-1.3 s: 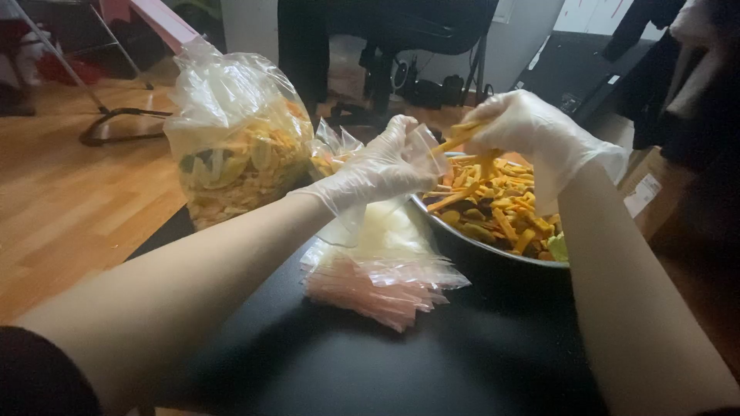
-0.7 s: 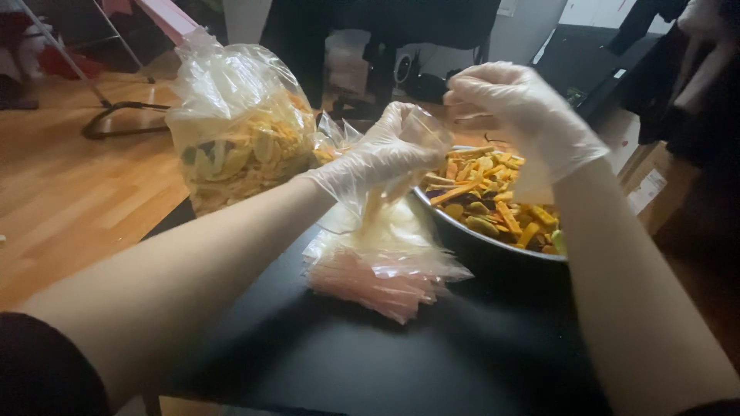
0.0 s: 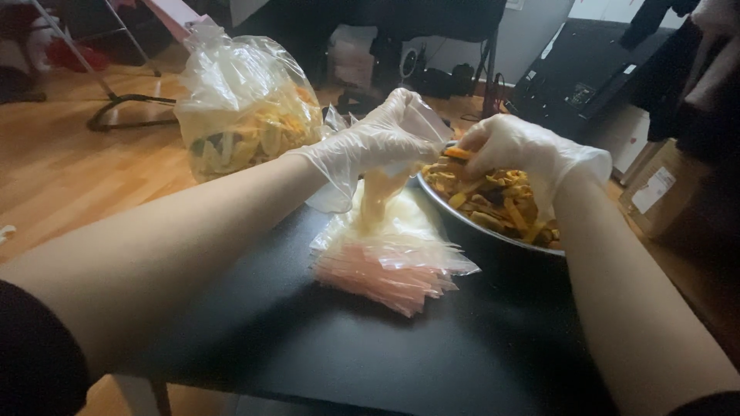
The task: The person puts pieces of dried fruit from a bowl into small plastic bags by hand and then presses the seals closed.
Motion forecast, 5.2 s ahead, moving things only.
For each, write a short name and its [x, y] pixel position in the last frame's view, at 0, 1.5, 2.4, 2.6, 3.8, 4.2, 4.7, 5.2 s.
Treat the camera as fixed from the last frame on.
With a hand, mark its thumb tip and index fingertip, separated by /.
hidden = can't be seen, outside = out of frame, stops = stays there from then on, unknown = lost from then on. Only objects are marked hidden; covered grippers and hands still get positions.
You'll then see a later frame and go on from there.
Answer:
small clear zip bag: [397, 165] [402, 164] [412, 170] [414, 168] [405, 163] [403, 166] stops
orange dried fruit stick: [459, 154] [474, 255] [474, 255] [474, 255] [474, 255] [474, 255] [473, 171] [472, 111]
handful of pale dried fruit pieces: hidden [481, 167] [466, 110] [464, 119] [402, 171] [398, 175] hidden hidden
left hand: [438, 149]/[417, 115] [451, 151]/[436, 95] [459, 111]/[465, 95] [451, 115]/[440, 102] [451, 134]/[424, 81] [447, 146]/[432, 95] [449, 162]/[456, 116] [459, 165]/[459, 122]
right hand: [466, 184]/[452, 153] [473, 187]/[466, 159] [448, 124]/[447, 109] [450, 99]/[444, 89] [475, 116]/[469, 103] [483, 239]/[472, 225] [448, 279]/[461, 258] [479, 122]/[475, 83]

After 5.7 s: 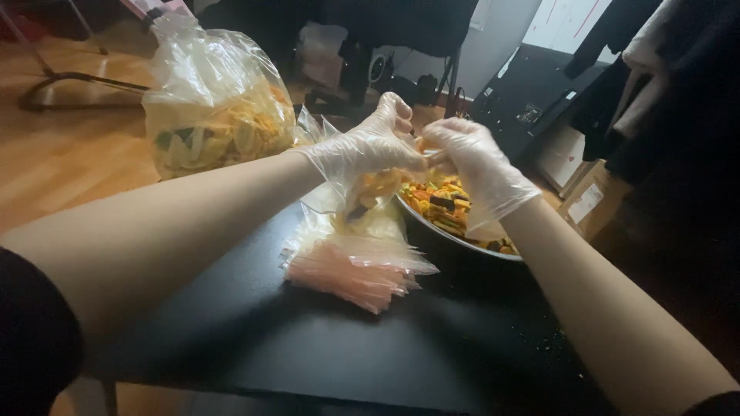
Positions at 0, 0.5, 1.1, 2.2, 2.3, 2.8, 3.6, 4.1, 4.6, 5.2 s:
small clear zip bag: [379, 179] [380, 178] [374, 176] [371, 179] [371, 177] [381, 177] [380, 180] [377, 176] [411, 143] [368, 165]
handful of yellow dried fruit chips: hidden hidden hidden [441, 177] [441, 177] [459, 116] [407, 148] [393, 172] hidden hidden
left hand: [433, 165]/[407, 115] [413, 119]/[406, 126] [400, 98]/[406, 122] [390, 94]/[390, 129] [389, 97]/[389, 131] [389, 99]/[388, 124] [424, 165]/[393, 107] [409, 157]/[401, 120] [416, 148]/[383, 123] [370, 183]/[375, 161]
right hand: [421, 134]/[425, 130] [394, 138]/[392, 145] [412, 125]/[406, 124] [430, 193]/[427, 176] [434, 198]/[430, 179] [447, 121]/[448, 104] [446, 99]/[428, 115] [423, 133]/[412, 134] [434, 98]/[437, 91] [415, 186]/[415, 168]

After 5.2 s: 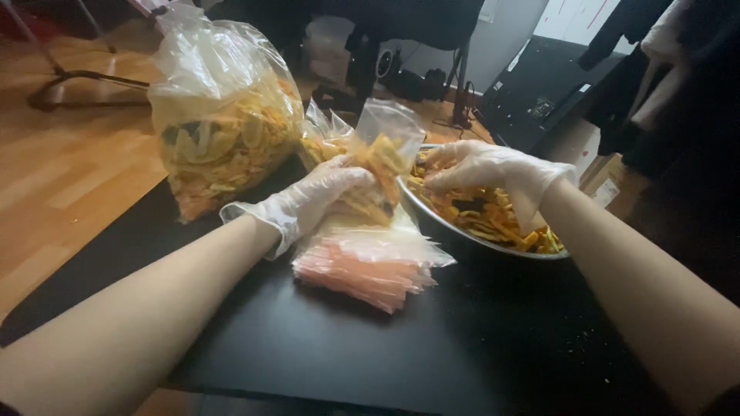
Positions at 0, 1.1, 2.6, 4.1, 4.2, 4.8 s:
small clear zip bag: [379, 162] [370, 152] [372, 160] [362, 179] stops
left hand: [382, 180]/[386, 157] [366, 176]/[378, 160] [367, 164]/[379, 147] [357, 135]/[355, 142] [349, 131]/[348, 137] [354, 133]/[347, 127]
right hand: [428, 183]/[427, 165] [419, 93]/[405, 109] [418, 127]/[411, 130] [377, 155]/[382, 145] [369, 156]/[373, 149] [364, 150]/[365, 145]

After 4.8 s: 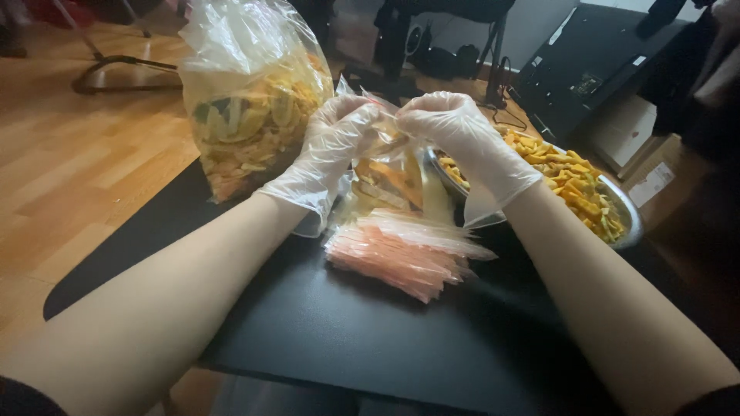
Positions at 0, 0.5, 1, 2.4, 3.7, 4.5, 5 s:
left hand: [384, 108]/[377, 102] [400, 113]/[396, 108] [393, 113]/[391, 109] [376, 101]/[369, 99] [370, 99]/[368, 101] [377, 102]/[369, 108] [382, 103]/[377, 106]
right hand: [395, 126]/[396, 121] [394, 125]/[390, 122] [406, 118]/[399, 122] [414, 111]/[409, 124] [430, 117]/[425, 129] [417, 121]/[411, 129] [414, 118]/[408, 130]

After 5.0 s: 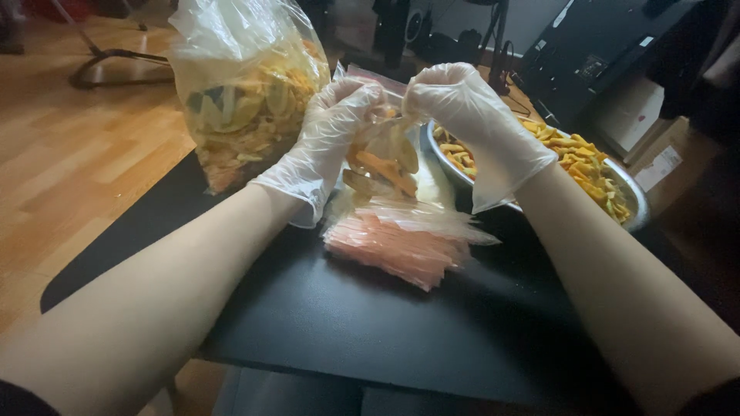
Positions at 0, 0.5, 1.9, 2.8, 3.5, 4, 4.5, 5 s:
right hand: [412, 103]/[406, 116] [401, 100]/[399, 105] [391, 99]/[389, 109] [409, 101]/[400, 113] [402, 102]/[394, 111] [414, 106]/[401, 110] [417, 115]/[405, 122] [427, 107]/[419, 112]

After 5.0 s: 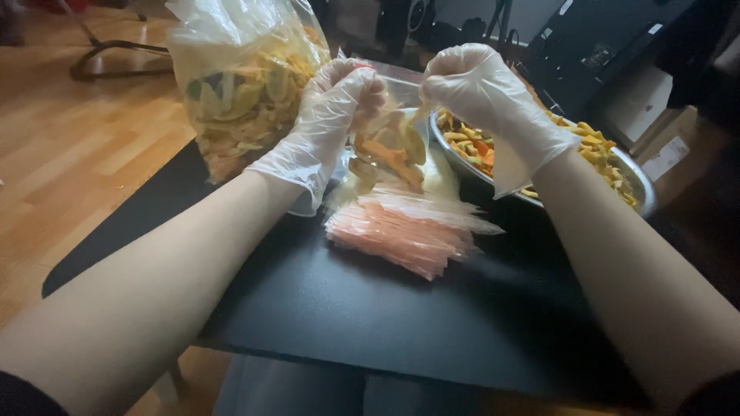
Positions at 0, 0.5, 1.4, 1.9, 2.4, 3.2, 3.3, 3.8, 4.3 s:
small clear zip bag: [390, 131] [386, 132] [392, 135] [392, 133] [399, 118] [407, 105] stops
left hand: [373, 75]/[368, 70] [380, 80]/[375, 81] [372, 72]/[371, 78] [370, 66]/[372, 79] [410, 105]/[415, 112] [400, 86]/[427, 97] [400, 84]/[420, 98] [406, 91]/[415, 105] [412, 101]/[425, 90]
right hand: [430, 94]/[422, 99] [424, 94]/[412, 107] [443, 85]/[428, 96] [444, 85]/[438, 91] [438, 59]/[435, 72] [430, 55]/[425, 68] [411, 73]/[398, 78] [427, 82]/[422, 83] [436, 77]/[432, 81]

